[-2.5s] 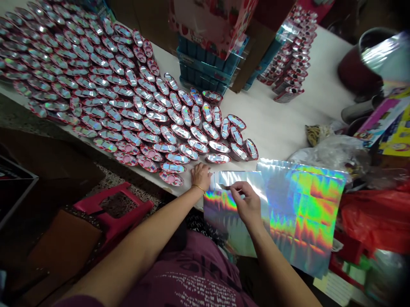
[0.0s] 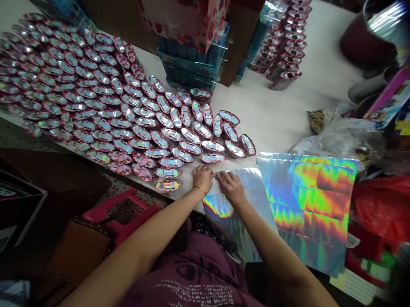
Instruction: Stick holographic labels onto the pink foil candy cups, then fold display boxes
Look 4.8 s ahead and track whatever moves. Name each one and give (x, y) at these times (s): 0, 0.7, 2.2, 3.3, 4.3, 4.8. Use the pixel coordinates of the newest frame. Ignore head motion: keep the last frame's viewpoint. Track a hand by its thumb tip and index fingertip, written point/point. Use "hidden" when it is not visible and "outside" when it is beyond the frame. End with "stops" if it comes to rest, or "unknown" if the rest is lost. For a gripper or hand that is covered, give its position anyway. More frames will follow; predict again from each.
holographic label strip: hidden (210, 183) (146, 163) stops
holographic label strip: hidden hidden hidden (222, 174) (217, 196) (132, 191)
left hand: (213, 174)/(213, 176) (192, 176)/(204, 181) (134, 157)/(134, 155) (216, 177)/(215, 176) (206, 183)/(213, 186) (115, 191)/(123, 194)
right hand: (221, 182)/(215, 174) (221, 184)/(222, 185) (150, 172)/(148, 165) (224, 181)/(221, 177) (230, 201)/(230, 202) (135, 192)/(141, 192)

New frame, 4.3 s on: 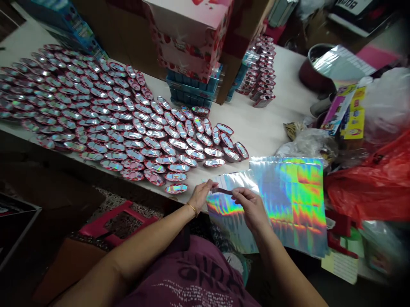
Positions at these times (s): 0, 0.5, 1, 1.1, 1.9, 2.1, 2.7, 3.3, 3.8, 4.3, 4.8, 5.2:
holographic label strip: (222, 191) (149, 192) (152, 179) stops
holographic label strip: hidden hidden hidden hidden hidden hidden hidden (226, 183) (244, 193) (197, 192) (127, 171) (130, 166)
left hand: (212, 181)/(217, 184) (137, 191)/(141, 195) (145, 173)/(148, 174) (146, 173)/(148, 174) (185, 186)/(188, 182) (220, 186)/(218, 177) (222, 177)/(220, 178) (223, 177)/(221, 178) (224, 176)/(223, 177) (191, 189)/(191, 191) (121, 168)/(120, 162) (123, 163)/(125, 158)
right hand: (234, 192)/(233, 194) (154, 191)/(157, 192) (157, 183)/(157, 185) (157, 183)/(157, 184) (211, 187)/(208, 182) (234, 182)/(232, 176) (230, 180)/(226, 177) (232, 180)/(227, 175) (252, 192)/(250, 195) (206, 192)/(207, 192) (134, 172)/(135, 174) (136, 166)/(137, 169)

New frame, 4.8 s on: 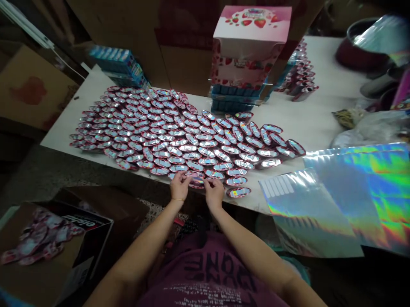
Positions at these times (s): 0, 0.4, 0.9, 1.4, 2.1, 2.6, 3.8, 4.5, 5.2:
holographic label strip: hidden hidden hidden hidden hidden (337, 184) (196, 184) stops
left hand: (192, 177)/(188, 172) (189, 173)/(188, 168) (188, 178)/(190, 173) (286, 188)/(282, 179) (288, 172)/(286, 174) (303, 173)/(305, 175) (190, 182)/(191, 184) stops
right hand: (206, 179)/(205, 182) (202, 174)/(202, 177) (204, 182)/(199, 176) (314, 187)/(305, 183) (300, 178)/(294, 175) (356, 185)/(350, 188) (202, 183)/(203, 186) stops

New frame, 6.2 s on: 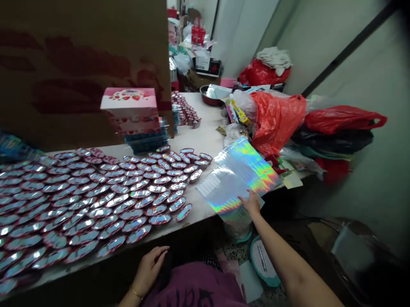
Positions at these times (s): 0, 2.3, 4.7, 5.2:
holographic label sheet, partly peeled: (225, 193) (361, 259) stops
stack of flat pink strawberry boxes: hidden hidden (227, 292) (246, 261)
left hand: (168, 254)/(169, 249) (237, 207)/(228, 207) unknown
right hand: (239, 197)/(245, 190) (322, 205)/(319, 206) (235, 298)/(237, 301) unknown

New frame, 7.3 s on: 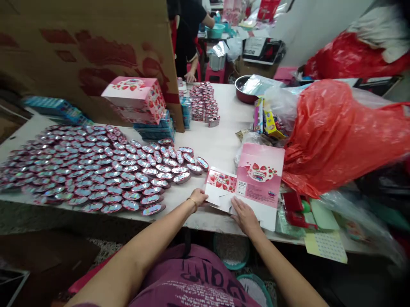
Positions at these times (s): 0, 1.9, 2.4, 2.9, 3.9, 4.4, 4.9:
stack of flat pink strawberry boxes: (251, 181) (242, 193) stops
pink strawberry display box: hidden (75, 243) outside (206, 213) (190, 211) stops
left hand: (209, 197)/(207, 194) outside outside (121, 224)/(127, 221) (169, 216)/(171, 201) (180, 235)/(182, 211) (187, 236)/(196, 213)
right hand: (231, 215)/(229, 200) (157, 235)/(178, 231) unknown

